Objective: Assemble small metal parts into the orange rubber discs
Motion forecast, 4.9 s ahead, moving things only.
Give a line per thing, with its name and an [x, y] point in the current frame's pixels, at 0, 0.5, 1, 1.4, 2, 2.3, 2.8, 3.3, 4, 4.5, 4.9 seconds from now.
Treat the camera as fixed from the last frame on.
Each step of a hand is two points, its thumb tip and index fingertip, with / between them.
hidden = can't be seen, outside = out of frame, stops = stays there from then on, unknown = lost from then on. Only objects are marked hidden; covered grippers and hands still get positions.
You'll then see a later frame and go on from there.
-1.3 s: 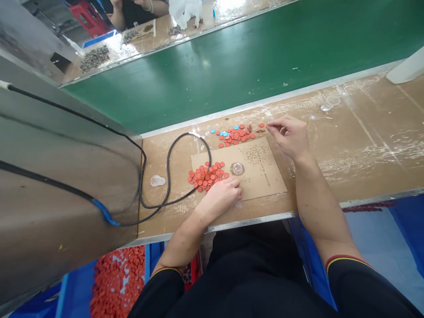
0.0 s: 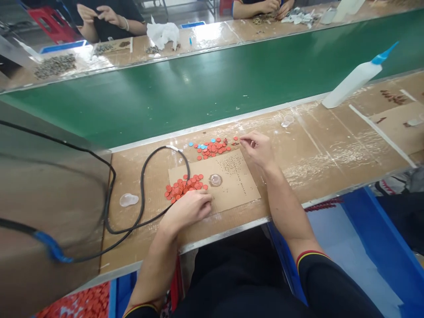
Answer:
left hand: [206, 202]/[203, 213] [182, 175]/[183, 174] [170, 165]/[170, 166] [167, 169]/[168, 163] [172, 169]/[171, 165] [170, 170]/[168, 166] [170, 171]/[167, 161] [170, 166]/[169, 162] [178, 168]/[174, 163] [179, 167]/[175, 163] [176, 165]/[175, 164]

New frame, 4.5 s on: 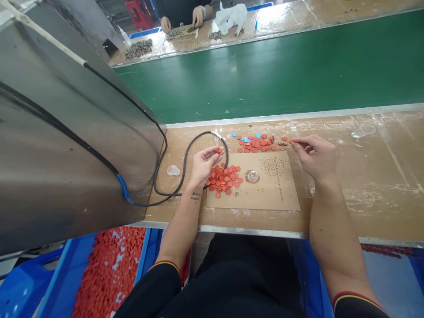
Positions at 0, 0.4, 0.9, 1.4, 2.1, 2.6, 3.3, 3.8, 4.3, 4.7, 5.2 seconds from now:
orange rubber disc: [219, 151] [219, 153] [217, 154] [218, 155] [251, 179] [252, 182] [250, 180] [252, 181] [247, 174] [255, 187] [254, 191]
orange rubber disc: hidden hidden hidden hidden [251, 177] [252, 180] [251, 178] [252, 178] [247, 173] [253, 186] hidden
left hand: [222, 154]/[218, 148] [221, 151]/[219, 150] [219, 152]/[215, 147] [218, 156]/[217, 151] [249, 181]/[249, 178] [251, 184]/[251, 179] [250, 183]/[251, 181] [253, 184]/[252, 179] [247, 178]/[246, 173] [255, 191]/[249, 174] [252, 192]/[235, 182]
right hand: [291, 143]/[289, 144] [292, 144]/[289, 144] [292, 143]/[290, 143] [293, 141]/[291, 142] [253, 179]/[253, 180] [253, 182]/[252, 182] [260, 187]/[261, 193] [256, 180]/[254, 185] [260, 184]/[259, 188] [250, 196]/[244, 181] [247, 195]/[245, 189]

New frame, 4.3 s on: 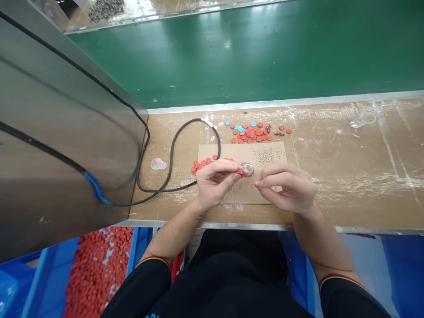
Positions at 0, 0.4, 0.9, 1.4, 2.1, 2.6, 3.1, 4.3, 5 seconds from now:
orange rubber disc: [241, 172] [249, 187] [248, 191] [251, 188] [248, 191] [247, 193] [248, 193] [286, 175] [269, 154]
orange rubber disc: [240, 170] [247, 185] hidden hidden hidden hidden [245, 191] [221, 159] [210, 153]
left hand: [241, 176]/[240, 171] [249, 191]/[243, 171] [246, 191]/[227, 180] [248, 195]/[237, 185] [242, 181]/[244, 187] [244, 197]/[248, 187] [249, 200]/[249, 186] [224, 165]/[222, 156] [207, 156]/[212, 151]
right hand: [255, 182]/[254, 189] [244, 197]/[237, 181] [240, 196]/[238, 189] [248, 200]/[239, 187] [228, 199]/[235, 189] [244, 204]/[234, 194] [245, 198]/[239, 196] [279, 181]/[268, 171] [271, 157]/[265, 155]

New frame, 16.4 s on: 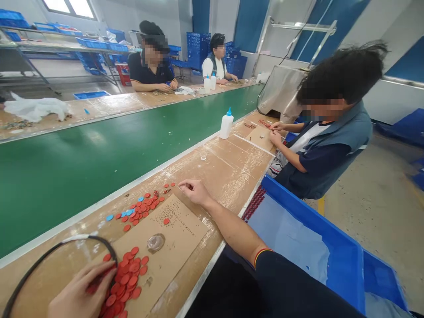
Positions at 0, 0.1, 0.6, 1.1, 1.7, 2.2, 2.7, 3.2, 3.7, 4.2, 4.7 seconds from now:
bunch of small reddish metal parts: hidden hidden hidden hidden hidden hidden [216, 171] [210, 179] [193, 195] [197, 200] [197, 200]
right hand: [181, 187]/[176, 189] [182, 188]/[177, 190] [184, 187]/[182, 188] [181, 189]/[178, 190] [180, 189]/[176, 191] [179, 190]/[176, 191] [227, 177]/[217, 178] [204, 188]/[208, 171] [190, 199]/[187, 198] [206, 190]/[204, 189] [210, 207]/[210, 207]

